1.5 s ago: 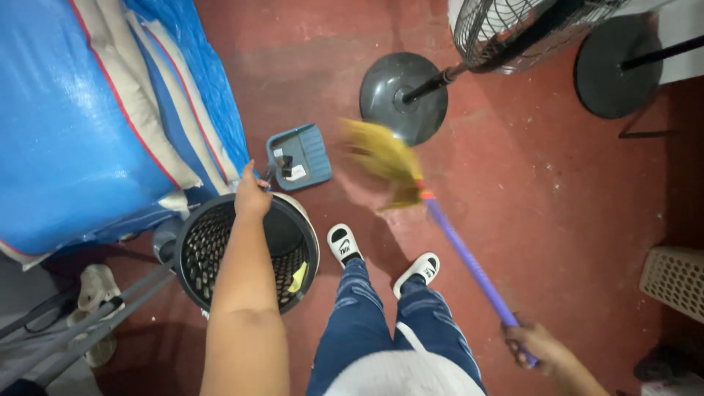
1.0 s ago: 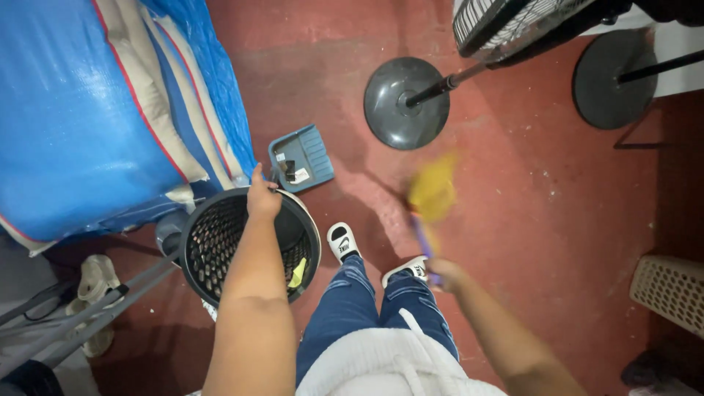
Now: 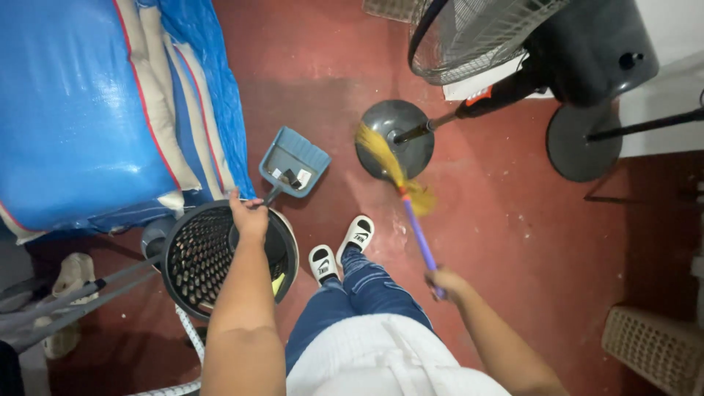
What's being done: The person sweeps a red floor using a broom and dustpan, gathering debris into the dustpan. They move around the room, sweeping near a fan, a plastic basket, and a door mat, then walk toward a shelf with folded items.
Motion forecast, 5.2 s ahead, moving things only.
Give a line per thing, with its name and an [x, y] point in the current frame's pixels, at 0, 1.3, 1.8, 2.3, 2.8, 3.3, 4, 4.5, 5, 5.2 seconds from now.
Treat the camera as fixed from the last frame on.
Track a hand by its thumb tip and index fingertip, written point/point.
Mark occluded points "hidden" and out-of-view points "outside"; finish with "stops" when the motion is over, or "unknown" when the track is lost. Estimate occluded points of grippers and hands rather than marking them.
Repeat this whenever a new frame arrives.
yellow broom with purple handle: [406, 199] [393, 158] [383, 200] [331, 164] [257, 81] [342, 55] outside [297, 45] outside outside
blue long-handled dustpan: [293, 166] [234, 40] [217, 5] [203, 7] [202, 10] stops
left hand: [263, 209]/[237, 191] [189, 68]/[166, 42] [180, 12]/outside [176, 12]/outside [176, 22]/outside [175, 27]/outside [172, 28]/outside [182, 39]/[163, 3] [179, 39]/[162, 4] [177, 41]/[159, 8]
right hand: [428, 284]/[430, 278] [409, 247]/[410, 253] [379, 287]/[383, 299] [316, 197]/[321, 204] [288, 174]/[300, 171] [315, 127]/[328, 131] [331, 109]/[339, 114] [305, 117]/[310, 122] [331, 115]/[341, 113] [322, 93]/[336, 86]

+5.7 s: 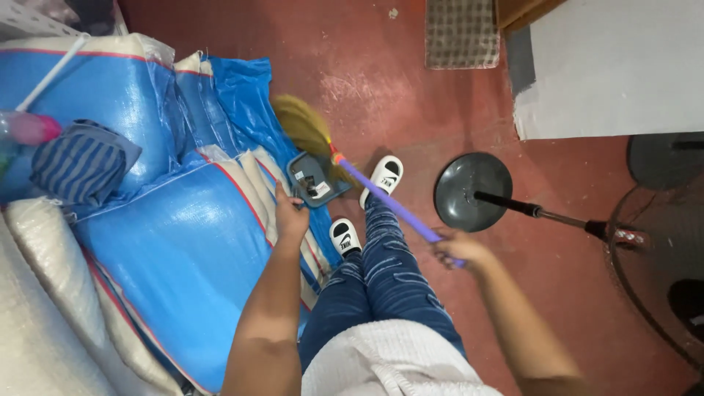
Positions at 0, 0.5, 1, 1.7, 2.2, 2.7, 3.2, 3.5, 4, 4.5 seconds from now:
yellow broom with purple handle: [341, 163] [507, 36] [437, 70] [497, 67] [509, 113] [497, 110] [499, 110] [508, 101] stops
blue long-handled dustpan: [316, 179] [332, 107] [328, 36] outside outside outside outside outside outside outside
left hand: [301, 209]/[277, 182] [309, 179]/[278, 156] [293, 114]/[255, 90] [260, 8]/outside outside outside outside outside outside outside
right hand: [434, 247]/[427, 234] [498, 148]/[501, 145] [466, 142]/[465, 144] [522, 155]/[519, 160] [515, 157]/[514, 163] [489, 163]/[490, 165] [505, 146]/[505, 150] [516, 147]/[515, 152] [501, 155]/[501, 160] [502, 148]/[501, 152]

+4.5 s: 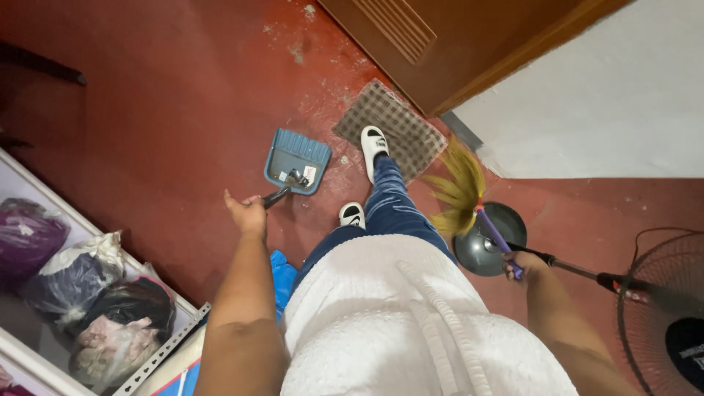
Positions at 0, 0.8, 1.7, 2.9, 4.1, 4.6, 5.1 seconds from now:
yellow broom with purple handle: [480, 211] [487, 190] [448, 179] [442, 169] [441, 169] [433, 122] [420, 46]
blue long-handled dustpan: [297, 165] [291, 102] [236, 32] [225, 9] outside [237, 12] outside
left hand: [259, 199]/[230, 190] [262, 148]/[227, 139] [176, 48]/[143, 17] [159, 35]/[121, 0] [170, 36]/[135, 5] [173, 33]/outside [185, 20]/outside
right hand: [501, 256]/[502, 261] [526, 226]/[522, 226] [434, 215]/[443, 211] [430, 165]/[435, 178] [438, 201]/[437, 202] [457, 168]/[456, 172] [470, 95]/[461, 97]

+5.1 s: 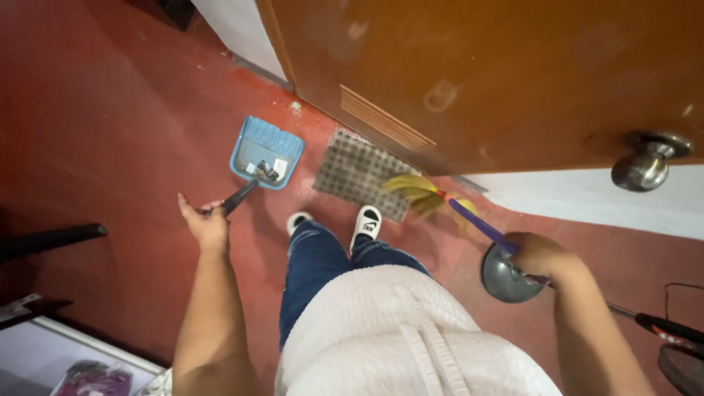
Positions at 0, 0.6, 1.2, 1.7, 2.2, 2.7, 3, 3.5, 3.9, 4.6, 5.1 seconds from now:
yellow broom with purple handle: [451, 201] [412, 198] [393, 260] [393, 258] [426, 248] [418, 231] [404, 240] [353, 242] [349, 243] [344, 230] [346, 241]
blue long-handled dustpan: [266, 156] [217, 151] [188, 121] [197, 107] [201, 135] [207, 94] [178, 88] [138, 76] [154, 64] [131, 88] [148, 72]
left hand: [220, 207]/[180, 195] [148, 175]/[109, 157] [108, 149]/[63, 122] [128, 149]/[83, 123] [149, 160]/[108, 142] [137, 132]/[95, 116] [76, 120]/[35, 99] [66, 100]/[23, 73] [62, 97]/[15, 66] [36, 115]/outside [54, 95]/[8, 61]
right hand: [517, 258]/[504, 246] [464, 254]/[457, 257] [418, 285]/[417, 291] [426, 290]/[425, 295] [451, 279]/[454, 271] [438, 250]/[441, 256] [387, 283]/[390, 285] [369, 258]/[366, 261] [360, 255]/[358, 257] [347, 238]/[346, 238] [355, 255]/[353, 257]

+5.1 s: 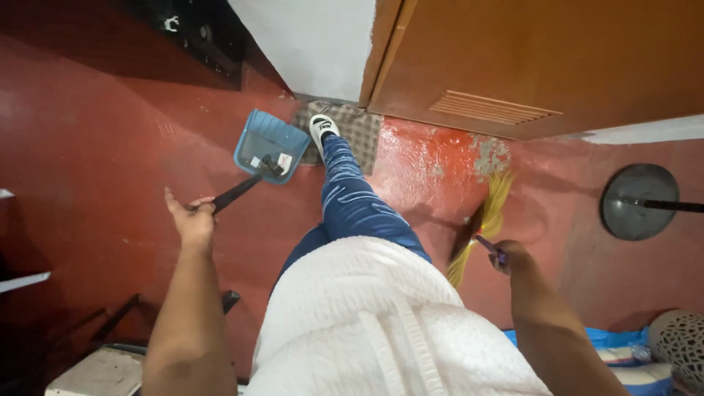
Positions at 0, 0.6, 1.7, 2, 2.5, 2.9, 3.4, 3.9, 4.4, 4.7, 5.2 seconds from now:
yellow broom with purple handle: [479, 238] [481, 232] [477, 233] [478, 232] [476, 226] [468, 222] [466, 219] [468, 230] [474, 226] [494, 220] [536, 222]
blue long-handled dustpan: [271, 151] [281, 161] [275, 159] [272, 163] [265, 171] [258, 159] [269, 159] [259, 168] [270, 153] [279, 162] [306, 172]
left hand: [211, 205]/[168, 190] [228, 213]/[188, 199] [222, 203]/[184, 187] [222, 212]/[183, 198] [212, 217]/[172, 209] [213, 214]/[171, 202] [215, 217]/[171, 206] [217, 206]/[180, 191] [226, 206]/[184, 191] [238, 211]/[201, 199] [272, 210]/[240, 197]
right hand: [495, 248]/[494, 251] [505, 249]/[504, 254] [500, 258]/[500, 263] [500, 251]/[500, 254] [495, 233]/[494, 236] [483, 233]/[482, 236] [481, 236]/[482, 238] [485, 254]/[486, 255] [506, 240]/[506, 245] [535, 237]/[534, 245] [565, 249]/[566, 255]

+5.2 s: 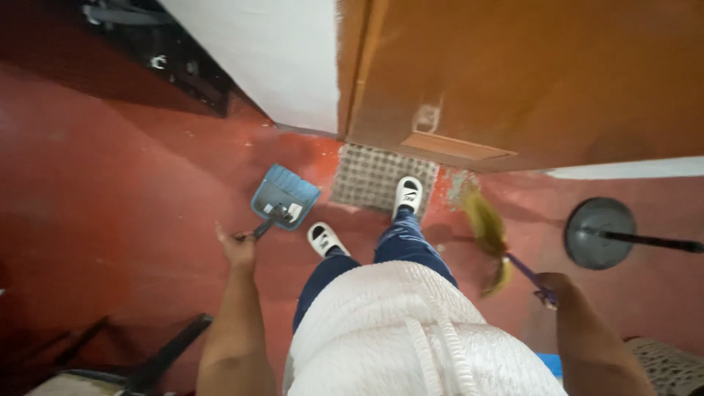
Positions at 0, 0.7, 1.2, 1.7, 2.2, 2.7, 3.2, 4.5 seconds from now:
yellow broom with purple handle: [507, 255] [539, 234] [531, 256] [536, 248] [555, 260] [639, 213] [557, 271] [604, 242]
blue long-handled dustpan: [285, 200] [335, 196] [339, 240] [346, 217] [357, 227] [394, 246] [438, 263] [454, 277]
left hand: [249, 237]/[218, 222] [298, 243]/[265, 237] [297, 262]/[267, 254] [303, 266]/[271, 257] [325, 255]/[295, 239] [362, 288]/[329, 274] [415, 315]/[385, 306] [444, 318]/[418, 303]
right hand: [534, 282]/[535, 289] [573, 261]/[577, 253] [558, 303]/[561, 288] [562, 282]/[558, 279] [606, 336]/[604, 316] [662, 302]/[664, 288] [620, 321]/[612, 313] [674, 323]/[669, 306]

